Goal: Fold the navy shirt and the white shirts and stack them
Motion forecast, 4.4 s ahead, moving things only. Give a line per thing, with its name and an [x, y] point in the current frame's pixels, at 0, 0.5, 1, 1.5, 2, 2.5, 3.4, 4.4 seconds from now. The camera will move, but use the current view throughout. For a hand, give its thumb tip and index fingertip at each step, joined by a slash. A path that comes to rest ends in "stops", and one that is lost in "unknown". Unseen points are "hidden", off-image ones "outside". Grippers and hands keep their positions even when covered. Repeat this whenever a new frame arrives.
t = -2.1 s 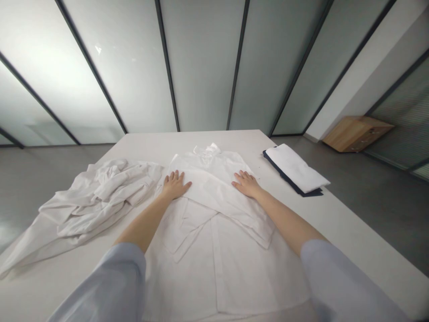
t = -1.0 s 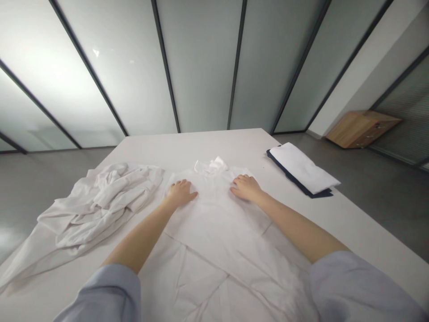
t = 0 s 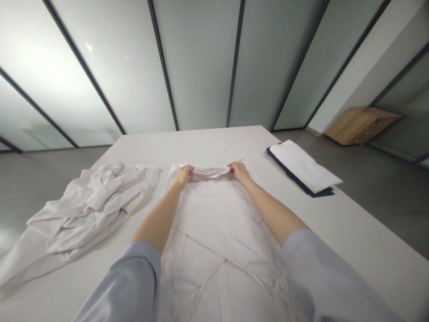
white shirt: [218, 250] [217, 249] [218, 251] [217, 250] [217, 231] [214, 199] [213, 178] [210, 177]
left hand: [191, 167]/[196, 171] [195, 172]/[191, 165] [204, 179]/[195, 170] [207, 186]/[200, 174] [212, 193]/[201, 180] [202, 180]/[200, 173] [198, 192]/[194, 182] [196, 200]/[194, 200]
right hand: [231, 166]/[227, 168] [228, 167]/[231, 159] [217, 175]/[223, 166] [217, 175]/[222, 166] [221, 175]/[222, 168] [218, 186]/[220, 176] [231, 194]/[230, 186] [229, 199]/[229, 195]

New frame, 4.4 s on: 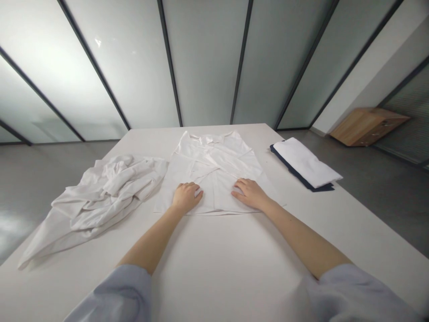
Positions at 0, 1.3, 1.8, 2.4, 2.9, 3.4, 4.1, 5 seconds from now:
white shirt: [214, 171] [216, 164] [216, 164] [216, 165] [215, 164] [220, 172] [216, 177] [215, 181]
left hand: [202, 192]/[199, 192] [214, 201]/[217, 201] [219, 204]/[219, 197] [216, 200]/[216, 195] [173, 199]/[183, 191] [158, 195]/[160, 196] [168, 157]/[168, 158] [194, 176]/[189, 167]
right hand: [233, 192]/[233, 188] [222, 204]/[221, 200] [222, 198]/[222, 199] [227, 195]/[224, 195] [257, 191]/[245, 187] [287, 187]/[282, 189] [252, 147]/[250, 148] [241, 166]/[244, 164]

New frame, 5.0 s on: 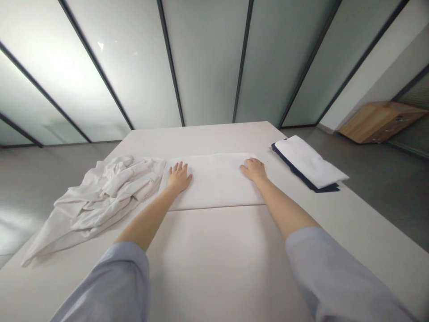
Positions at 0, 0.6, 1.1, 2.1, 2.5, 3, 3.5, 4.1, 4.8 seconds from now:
white shirt: [214, 181] [216, 171] [214, 173] [212, 165] [214, 180] [214, 184] [216, 185] [216, 190] [215, 191]
left hand: [193, 176]/[188, 167] [212, 179]/[209, 173] [187, 183]/[179, 173] [204, 184]/[195, 177] [225, 200]/[219, 197] [191, 175]/[186, 172] [193, 176]/[186, 161] [193, 178]/[193, 168] [194, 178]/[194, 169]
right hand: [242, 166]/[245, 163] [216, 179]/[216, 176] [246, 181]/[250, 172] [245, 180]/[242, 176] [239, 172]/[238, 170] [240, 172]/[242, 172] [240, 173]/[242, 164] [240, 176]/[235, 167] [242, 180]/[234, 170]

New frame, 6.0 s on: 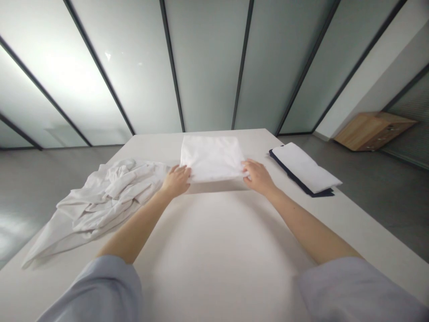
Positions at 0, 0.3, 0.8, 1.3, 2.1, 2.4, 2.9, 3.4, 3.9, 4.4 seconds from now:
white shirt: [213, 160] [213, 175] [212, 174] [213, 177] [212, 177] [212, 182] [212, 182] [212, 183] [212, 184] [211, 187]
left hand: [187, 183]/[192, 173] [188, 194]/[191, 185] [187, 189]/[188, 185] [187, 189]/[192, 185] [185, 179]/[182, 187] [184, 178]/[184, 185] [184, 182]/[182, 170] [211, 181]/[206, 172] [211, 182]/[205, 173] [208, 185]/[205, 176]
right hand: [247, 177]/[240, 171] [242, 192]/[235, 184] [238, 188]/[235, 182] [238, 189]/[234, 184] [239, 179]/[238, 179] [239, 179]/[240, 171] [238, 181]/[238, 171] [215, 179]/[216, 172] [215, 180]/[216, 173] [214, 184]/[219, 179]

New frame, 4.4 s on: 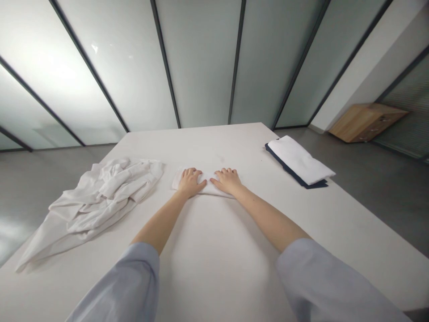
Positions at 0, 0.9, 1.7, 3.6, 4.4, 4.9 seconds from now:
white shirt: [208, 183] [209, 182] [238, 183] hidden [304, 157] [304, 157]
left hand: [205, 181]/[201, 173] [166, 170]/[170, 170] [172, 169]/[174, 171] [177, 172]/[175, 171] [181, 175]/[183, 176] [183, 176]/[184, 176]
right hand: [211, 180]/[216, 175] [217, 180]/[222, 174] [243, 184]/[242, 181] unknown

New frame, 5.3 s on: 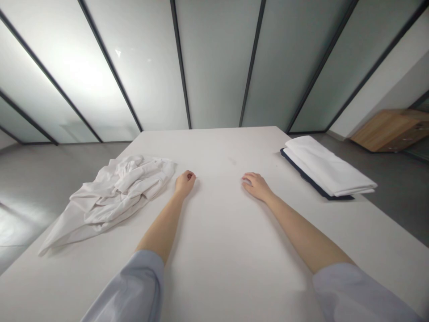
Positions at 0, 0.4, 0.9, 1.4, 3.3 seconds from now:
white shirt: [129, 179] [129, 179] [129, 179] [128, 182] [222, 175]
left hand: [193, 176]/[195, 177] [192, 176]/[191, 170] [163, 167]/[161, 162] [127, 175]/[130, 172] unknown
right hand: [244, 184]/[241, 180] [244, 182]/[241, 180] [244, 182]/[241, 181] [243, 182]/[241, 180] [223, 205]/[229, 199]

